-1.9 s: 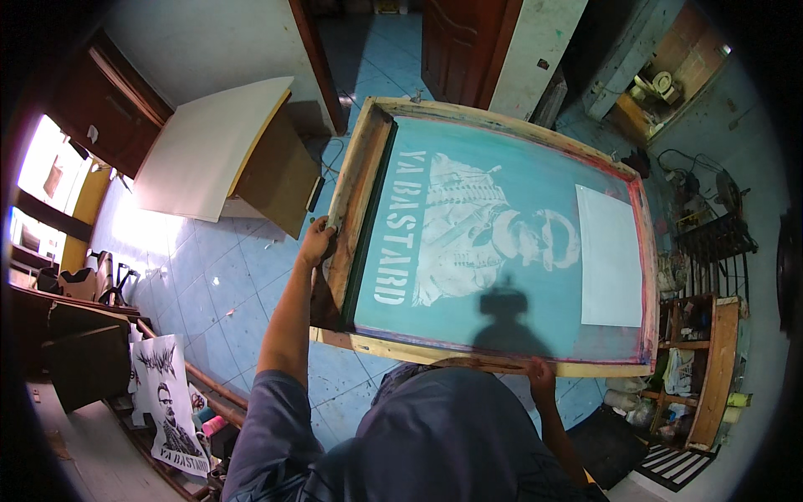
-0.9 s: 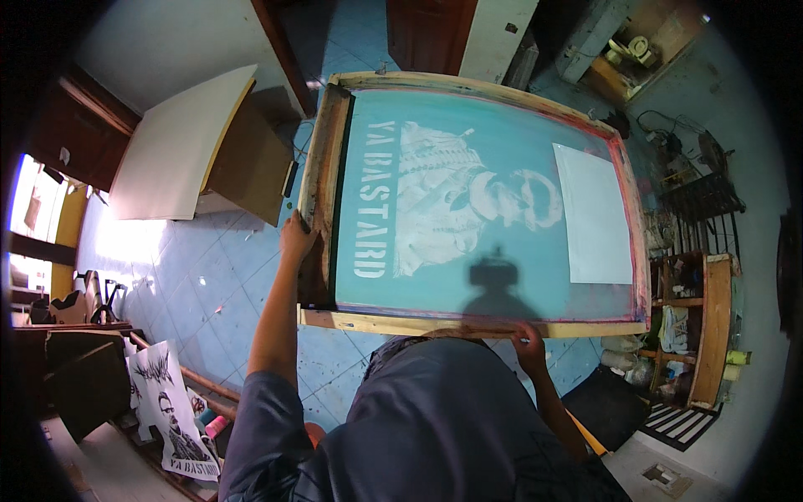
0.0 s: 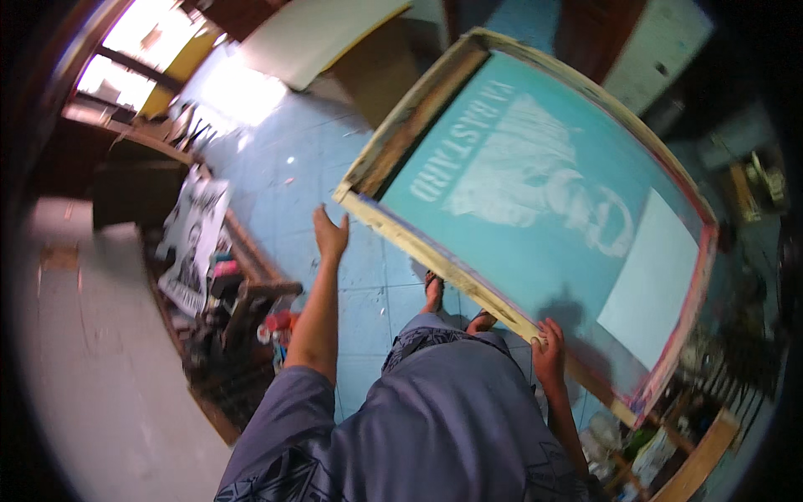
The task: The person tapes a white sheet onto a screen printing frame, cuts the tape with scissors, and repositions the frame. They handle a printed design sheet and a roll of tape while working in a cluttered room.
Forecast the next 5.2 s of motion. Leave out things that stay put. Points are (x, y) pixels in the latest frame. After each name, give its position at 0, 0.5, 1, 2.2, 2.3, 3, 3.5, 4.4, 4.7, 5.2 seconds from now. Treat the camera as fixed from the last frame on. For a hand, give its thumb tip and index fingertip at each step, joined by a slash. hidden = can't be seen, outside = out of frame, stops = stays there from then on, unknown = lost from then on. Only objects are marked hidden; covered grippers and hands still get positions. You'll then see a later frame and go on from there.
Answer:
roll of clear packing tape: hidden hidden hidden (207, 278) (207, 278) (205, 283) (187, 249) (383, 403) (482, 436) (569, 465)
left hand: (349, 218)/(325, 207) (381, 418)/(376, 418) (263, 432)/(265, 425) (214, 299)/(212, 298) (216, 297)/(214, 295) (214, 292)/(214, 290) (189, 260)/(196, 255) (377, 374)/(394, 384) (473, 403)/(484, 417) (554, 447)/(566, 446)
right hand: (535, 340)/(540, 325) (443, 329)/(432, 314) (352, 367)/(348, 356) (347, 307)/(354, 302) (343, 312)/(350, 308) (275, 282)/(283, 278) (211, 262)/(215, 244) (401, 422)/(409, 419) (486, 446)/(491, 444) (565, 466)/(573, 463)

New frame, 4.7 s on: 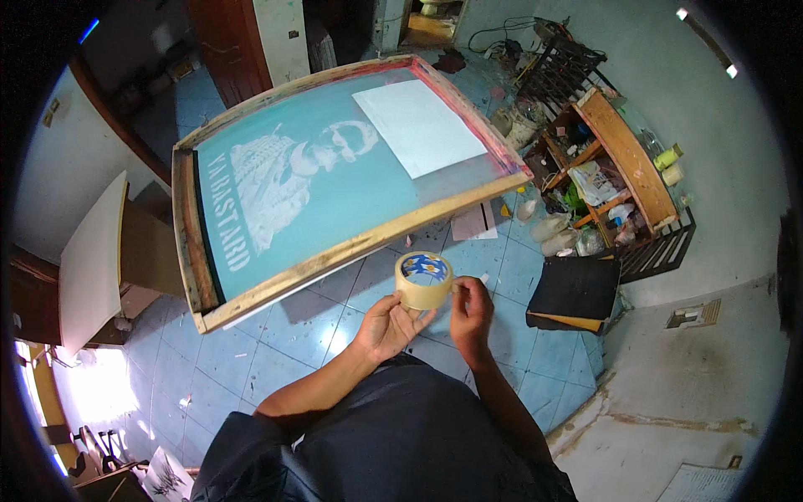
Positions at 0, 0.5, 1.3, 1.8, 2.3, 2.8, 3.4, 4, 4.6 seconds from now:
roll of clear packing tape: (423, 280) (499, 213) (512, 163) (538, 135) (539, 139) (503, 141) (453, 182) (435, 178) (433, 185)
left hand: (395, 285)/(418, 283) (477, 225)/(488, 219) (517, 185)/(507, 179) (545, 153)/(532, 153) (543, 151)/(535, 157) (503, 150)/(496, 160) (448, 191)/(452, 206) (437, 191)/(442, 204) (432, 192)/(437, 205)
right hand: (454, 293)/(453, 286) (517, 230)/(518, 222) (513, 165)/(507, 162) (522, 134)/(518, 128) (511, 124)/(502, 119) (458, 83)/(448, 78) (350, 78)/(346, 80) (342, 84)/(342, 86) (339, 83)/(339, 83)

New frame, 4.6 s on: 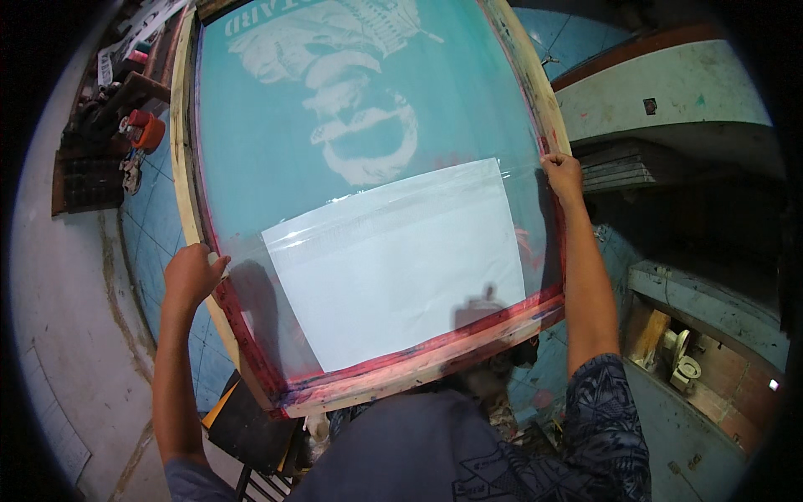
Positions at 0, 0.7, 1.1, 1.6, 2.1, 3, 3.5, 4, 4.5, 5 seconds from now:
roll of clear packing tape: (213, 261) (202, 295) outside (173, 431) (279, 337) (282, 344) stops
strip of clear tape: hidden hidden hidden hidden hidden hidden (395, 224) (388, 209) (384, 208) (386, 201)
left hand: (224, 261)/(206, 264) (213, 299)/(193, 304) outside (191, 454)/(173, 457) (307, 342)/(295, 346) outside (250, 260)/(256, 260) (256, 251)/(259, 253) (253, 252)/(256, 253) (247, 251)/(249, 252)
right hand: (544, 159)/(546, 161) (604, 172)/(603, 166) (727, 255)/(726, 244) (738, 291)/(737, 283) (729, 314)/(728, 307) (706, 284)/(714, 265) (561, 176)/(558, 175) (541, 167)/(539, 166) (532, 167)/(531, 166) (528, 165)/(527, 164)

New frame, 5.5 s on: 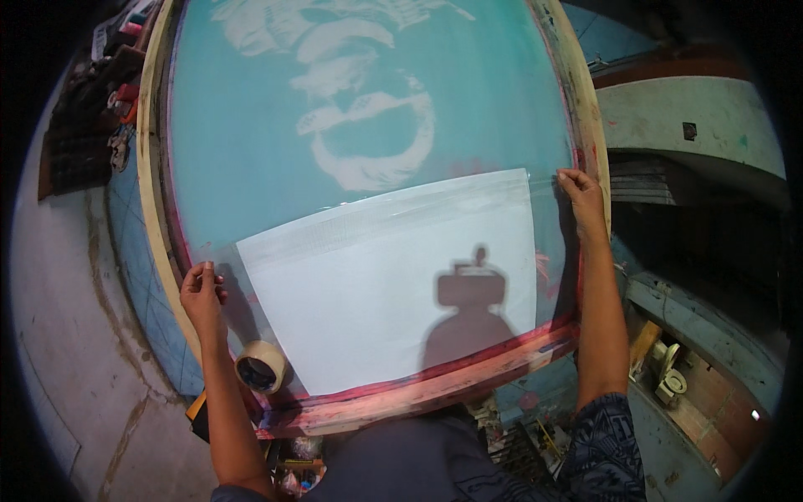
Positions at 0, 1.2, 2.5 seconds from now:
left hand: (207, 262)/(211, 267) (222, 257)/(223, 257) (223, 256)/(223, 257)
right hand: (559, 176)/(557, 172) (558, 178)/(557, 174) (507, 198)/(547, 165)

